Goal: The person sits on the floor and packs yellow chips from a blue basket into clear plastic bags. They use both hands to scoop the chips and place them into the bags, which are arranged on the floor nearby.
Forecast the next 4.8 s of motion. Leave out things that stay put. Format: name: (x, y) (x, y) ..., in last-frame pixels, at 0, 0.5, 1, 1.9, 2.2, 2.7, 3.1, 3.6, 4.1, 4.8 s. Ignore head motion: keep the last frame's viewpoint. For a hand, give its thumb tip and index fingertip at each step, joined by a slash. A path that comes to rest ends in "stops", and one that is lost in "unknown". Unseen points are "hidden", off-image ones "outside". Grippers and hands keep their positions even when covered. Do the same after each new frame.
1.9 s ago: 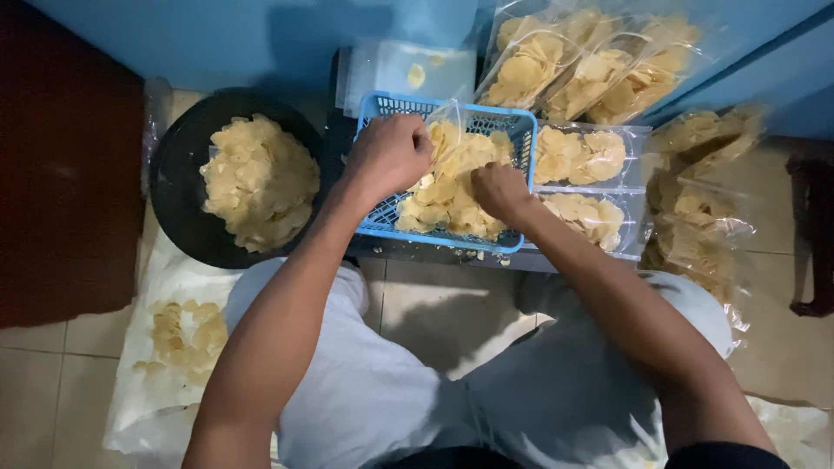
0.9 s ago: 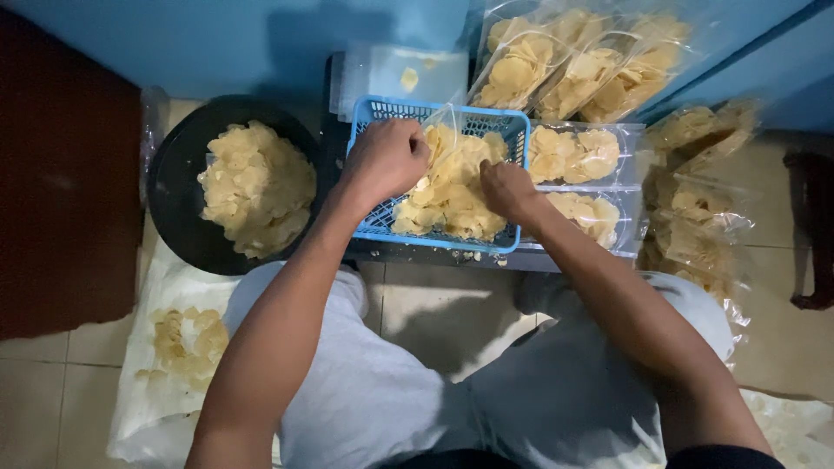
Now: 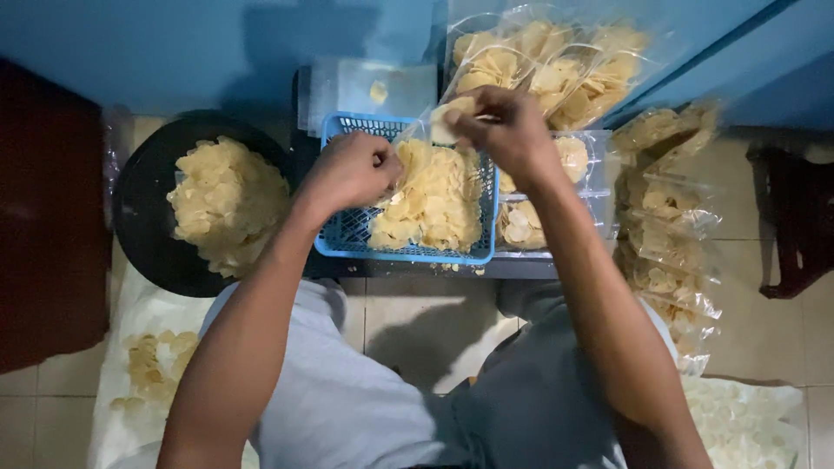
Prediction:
left hand: (394, 165)/(387, 178) (387, 155)/(386, 171) (380, 154)/(377, 172) (376, 160)/(377, 180) (378, 163)/(376, 179) (370, 161)/(369, 180) (376, 163)/(376, 179) (384, 167)/(390, 176) (379, 165)/(378, 186) (378, 164)/(373, 184)
right hand: (454, 117)/(455, 118) (441, 132)/(419, 119) (461, 155)/(458, 155) (433, 185)/(425, 184) (419, 208)/(416, 202) (440, 185)/(437, 186) (437, 129)/(424, 116) (420, 137)/(410, 133) (433, 211)/(430, 197) (453, 142)/(460, 138)

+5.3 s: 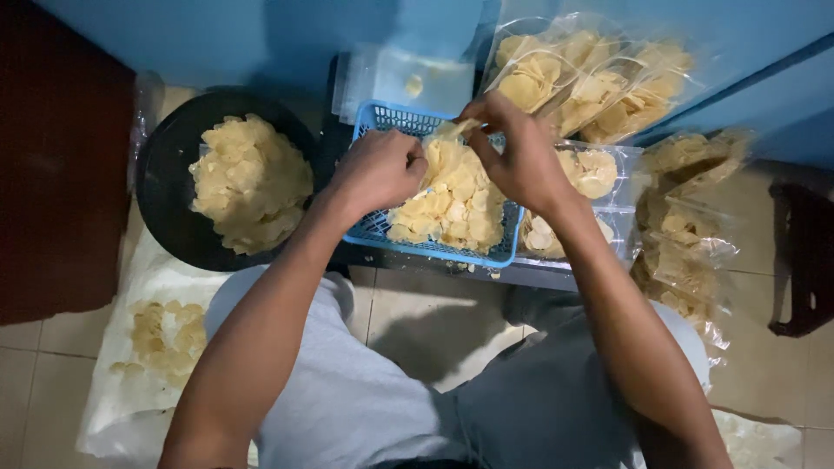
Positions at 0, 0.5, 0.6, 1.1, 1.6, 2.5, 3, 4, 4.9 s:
clear plastic bag of chips: (439, 159) (442, 161) (441, 159) (439, 154) (434, 129) (446, 168) (445, 166) (437, 168) (434, 171)
left hand: (418, 156)/(414, 174) (421, 157)/(420, 175) (422, 157)/(418, 176) (414, 160)/(409, 175) (418, 117)/(412, 134) (426, 171)/(420, 187) (425, 169)/(420, 183) (418, 173)/(421, 176) (418, 177)/(409, 176)
right hand: (470, 131)/(463, 110) (470, 139)/(461, 139) (471, 137)/(461, 135) (499, 129)/(476, 114) (494, 212)/(499, 202) (485, 213)/(489, 210) (476, 226)/(482, 213) (495, 171)/(462, 160) (459, 150)/(453, 153)

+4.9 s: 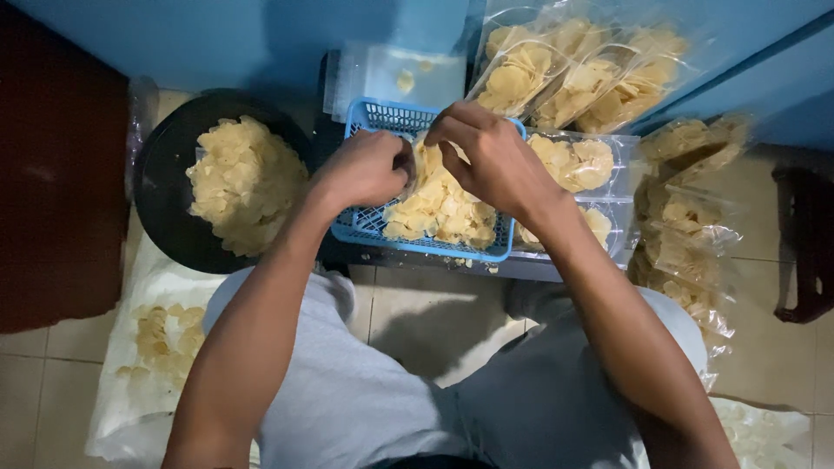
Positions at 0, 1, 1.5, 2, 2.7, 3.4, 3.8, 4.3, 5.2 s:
clear plastic bag of chips: (424, 167) (426, 165) (434, 149) (419, 167) (440, 168) (430, 173) (432, 171) (439, 165) (436, 158)
left hand: (406, 173)/(399, 173) (411, 167)/(402, 170) (415, 135)/(406, 152) (396, 144)/(395, 156) (417, 154)/(406, 179) (414, 164)/(406, 171) (413, 160)/(400, 177) (422, 165)/(416, 174) (415, 159)/(411, 172)
right hand: (445, 145)/(439, 148) (451, 144)/(437, 145) (500, 119)/(488, 106) (485, 178)/(487, 163) (460, 184)/(457, 152) (463, 215)/(459, 191) (495, 138)/(502, 130) (472, 149)/(457, 119) (474, 184)/(474, 169)

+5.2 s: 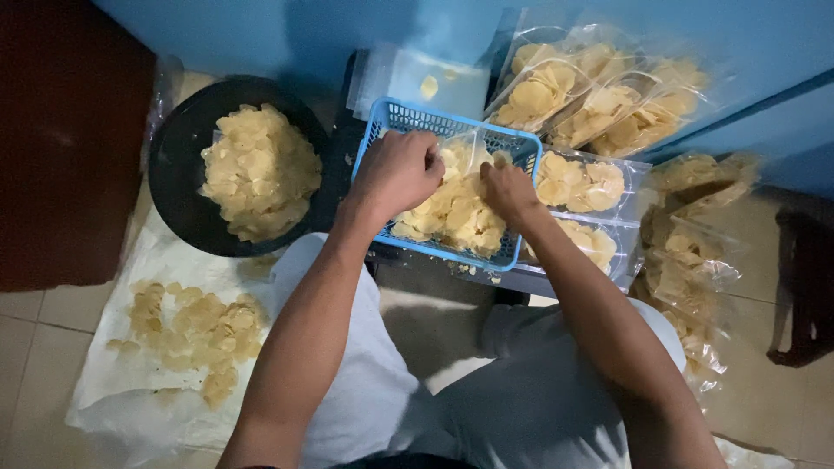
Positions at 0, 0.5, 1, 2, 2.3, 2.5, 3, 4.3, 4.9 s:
clear plastic bag of chips: (455, 159) (445, 159) (442, 163) (474, 162) (481, 165) (490, 167) (536, 151) (652, 181) (615, 182)
left hand: (434, 157)/(429, 170) (427, 156)/(418, 168) (428, 160)/(424, 166) (460, 161)/(446, 136) (435, 147)/(443, 134) (460, 130)/(450, 122) (471, 130)/(438, 98) (531, 146)/(474, 65) (431, 103)/(380, 56)
right hand: (485, 193)/(486, 178) (499, 118)/(493, 78) (475, 149)/(456, 150) (470, 161)/(482, 154) (474, 158)/(491, 157) (477, 151)/(489, 154) (515, 127)/(520, 132) (668, 179)/(661, 189) (625, 184)/(634, 200)

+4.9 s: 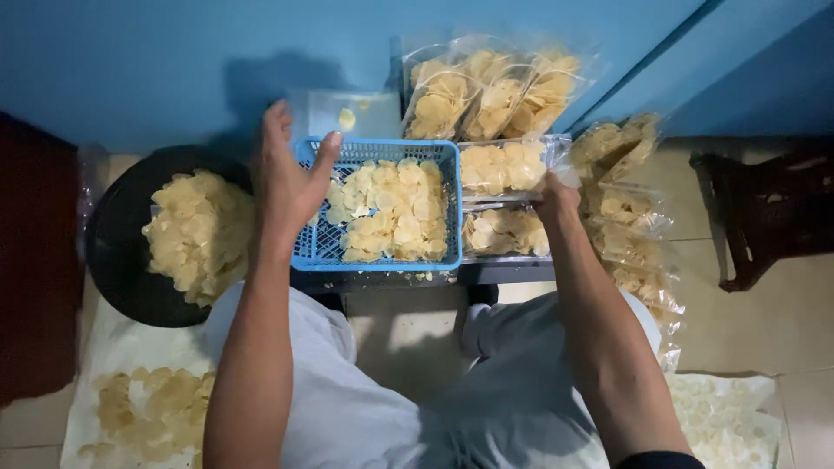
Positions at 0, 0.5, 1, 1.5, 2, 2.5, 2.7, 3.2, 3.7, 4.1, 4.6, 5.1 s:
clear plastic bag of chips: (508, 167) (484, 175) stops
empty clear plastic bag: hidden hidden hidden hidden (343, 122) (314, 128) (279, 96) (333, 120) (346, 159) (349, 110) (376, 99) (385, 118)
left hand: (338, 135)/(283, 104) (161, 143)/(138, 132) (179, 296)/(175, 284) (223, 217)/(231, 214) (316, 137)/(306, 140) (228, 96)/(241, 112) (212, 83)/(241, 93) (272, 154)/(261, 139) (320, 167)/(305, 139) (313, 136)/(253, 124) (302, 140)/(285, 126) (390, 171)/(383, 137)
right hand: (547, 167)/(561, 179) (533, 161)/(563, 188) (525, 162)/(571, 153) (476, 135)/(492, 106) (419, 149)/(436, 118) (440, 151)/(453, 130) (429, 164)/(441, 143) (407, 164)/(408, 164) (380, 173)/(385, 168) (409, 139)/(414, 138) (455, 129)/(452, 118) (405, 151)/(392, 142)

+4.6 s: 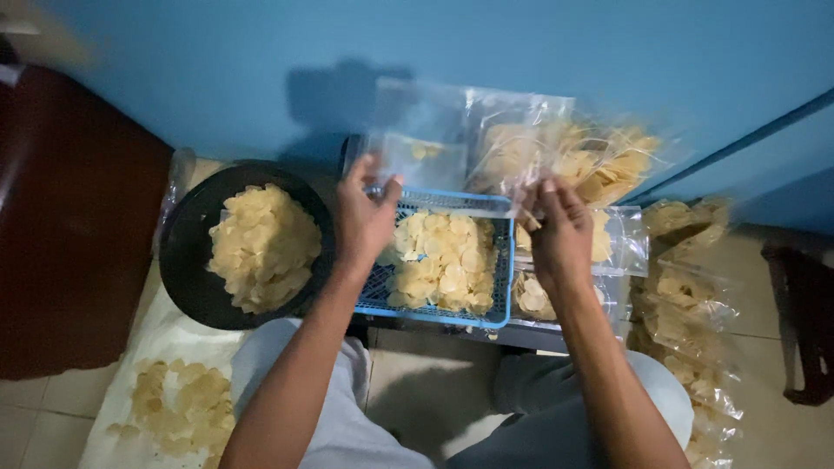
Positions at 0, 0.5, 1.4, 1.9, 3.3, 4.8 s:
empty clear plastic bag: (469, 146) (478, 165) (471, 164) (446, 167) (431, 165) (450, 151)
left hand: (395, 174)/(381, 159) (477, 217)/(478, 185) (489, 212)/(483, 189) (477, 212)/(481, 202) (484, 209)/(471, 217) (449, 198)/(443, 224)
right hand: (543, 184)/(540, 173) (493, 199)/(480, 188) (488, 205)/(484, 190) (489, 205)/(486, 190) (477, 210)/(476, 197) (477, 214)/(466, 207)

